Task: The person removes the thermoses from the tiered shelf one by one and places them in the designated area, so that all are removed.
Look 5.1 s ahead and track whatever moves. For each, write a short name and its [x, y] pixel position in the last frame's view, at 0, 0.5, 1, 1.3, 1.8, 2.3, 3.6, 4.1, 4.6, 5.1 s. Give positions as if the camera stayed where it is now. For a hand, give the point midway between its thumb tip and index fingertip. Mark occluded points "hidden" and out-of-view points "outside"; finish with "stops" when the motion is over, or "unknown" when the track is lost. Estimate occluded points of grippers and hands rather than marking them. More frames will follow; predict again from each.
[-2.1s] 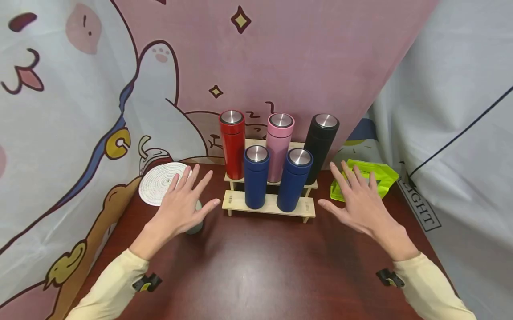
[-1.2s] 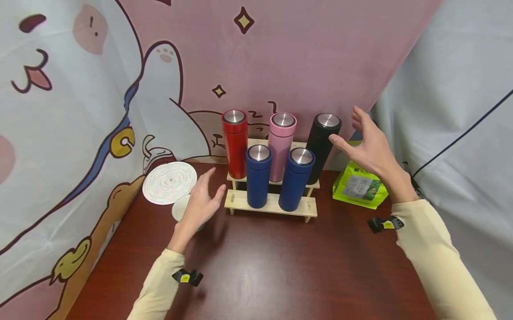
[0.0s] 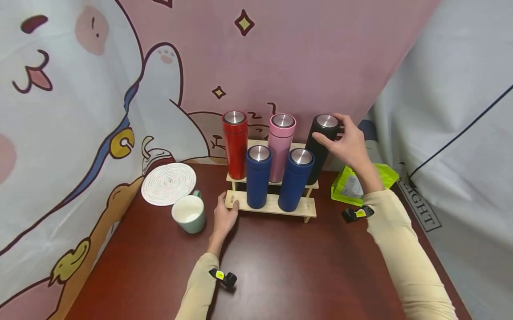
black thermos: [320, 146] [320, 147] [335, 152] [345, 157] [365, 171] [383, 185] [405, 210] [404, 210] [398, 207] [398, 207]
right hand: [330, 125] [334, 125] [354, 126] [369, 133] [392, 147] [412, 164] [442, 192] [444, 194] [448, 181] [428, 160]

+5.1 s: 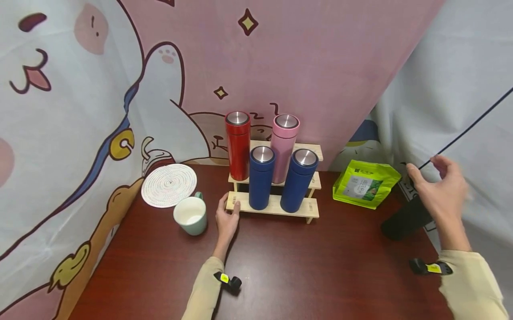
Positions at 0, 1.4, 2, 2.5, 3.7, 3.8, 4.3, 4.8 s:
pink thermos: [283, 148] [283, 148] [283, 148] [283, 148] [287, 147] [288, 147] [307, 143] [325, 141]
right hand: [433, 161] [369, 125] [338, 116] [312, 116] [297, 123] [301, 122] [321, 122] [339, 119]

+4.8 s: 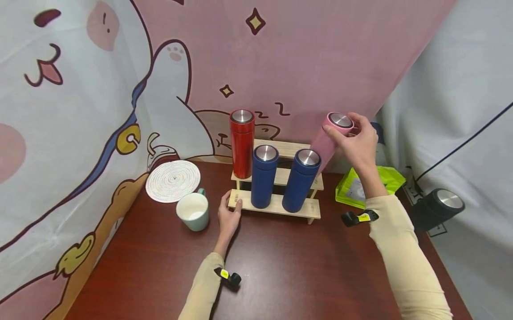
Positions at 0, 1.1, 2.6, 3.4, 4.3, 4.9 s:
pink thermos: [329, 142] [357, 164] [381, 204] [386, 211] [414, 213] [414, 213]
right hand: [344, 120] [383, 136] [407, 184] [411, 192] [419, 174] [396, 146]

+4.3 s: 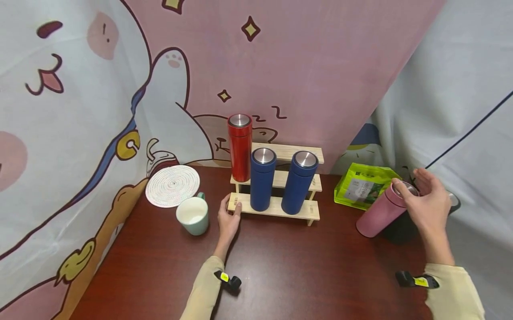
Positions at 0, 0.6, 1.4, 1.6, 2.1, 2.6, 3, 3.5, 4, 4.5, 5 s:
red thermos: [240, 148] [240, 148] [240, 148] [240, 148] [240, 148] [240, 148] [240, 148] [240, 148] [240, 148] [245, 148] [256, 142]
right hand: [415, 174] [391, 146] [351, 122] unknown

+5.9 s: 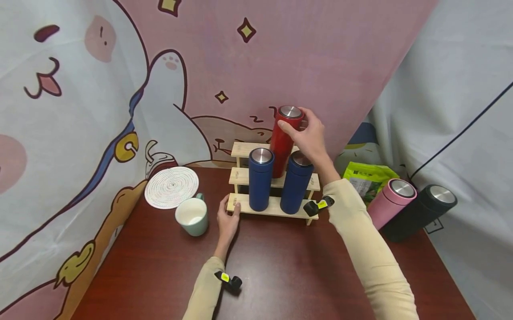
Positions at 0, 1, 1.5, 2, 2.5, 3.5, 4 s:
red thermos: [283, 142] [311, 136] [323, 144] [332, 151] [342, 161] [345, 186] [341, 197]
right hand: [294, 115] [325, 111] [338, 115] [352, 122] [363, 133] [367, 164] [362, 178]

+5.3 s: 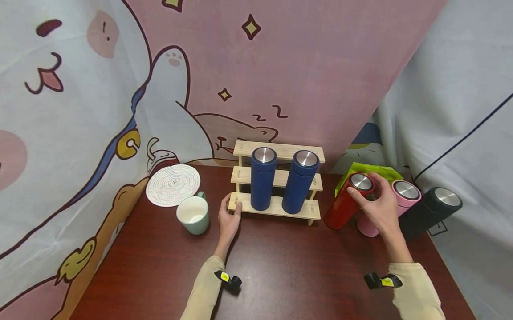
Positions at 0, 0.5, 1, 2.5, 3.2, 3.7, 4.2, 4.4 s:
red thermos: [346, 203] [360, 186] stops
navy blue thermos: [300, 182] [300, 182] [300, 182] [300, 186] [313, 190] [325, 199] [342, 210] [348, 214]
right hand: [366, 181] [361, 164] [344, 157] [311, 172] [330, 180] [346, 189] [363, 198] [370, 202]

